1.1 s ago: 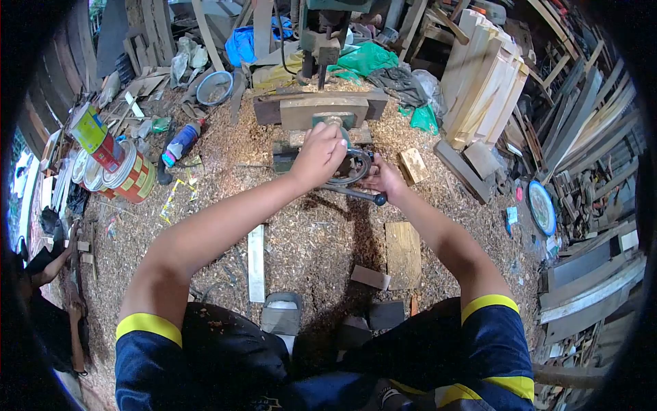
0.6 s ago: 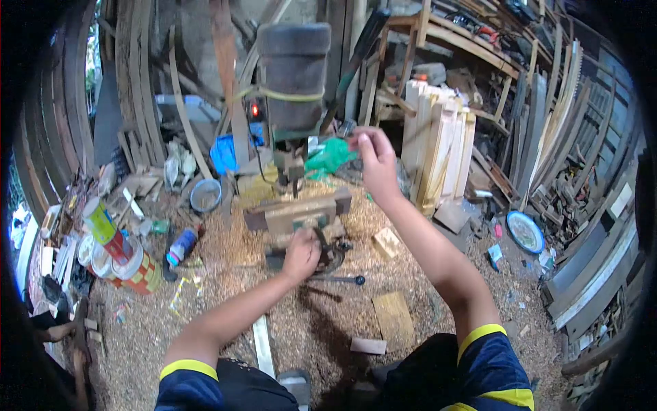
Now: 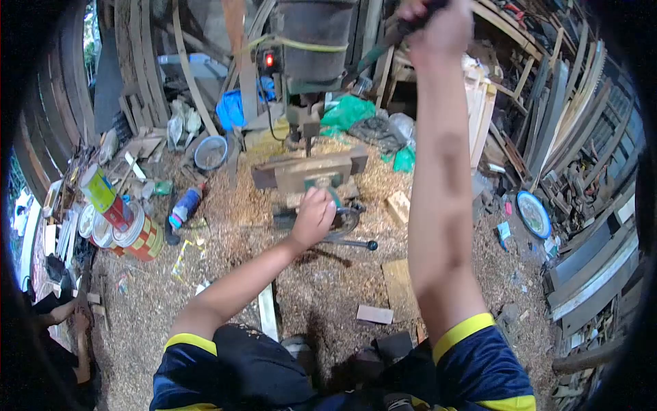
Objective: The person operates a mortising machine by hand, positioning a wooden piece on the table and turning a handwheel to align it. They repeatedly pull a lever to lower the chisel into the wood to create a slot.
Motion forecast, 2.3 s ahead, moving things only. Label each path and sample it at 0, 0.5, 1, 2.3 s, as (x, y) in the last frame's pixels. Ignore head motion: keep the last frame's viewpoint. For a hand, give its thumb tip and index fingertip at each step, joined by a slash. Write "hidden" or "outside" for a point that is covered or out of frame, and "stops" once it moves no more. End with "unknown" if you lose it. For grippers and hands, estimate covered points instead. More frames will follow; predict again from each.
green lever with black grip: (388, 41) (377, 114) (412, 11) (369, 175)
right hand: outside (366, 102)/(365, 114) outside (367, 209)/(370, 210)

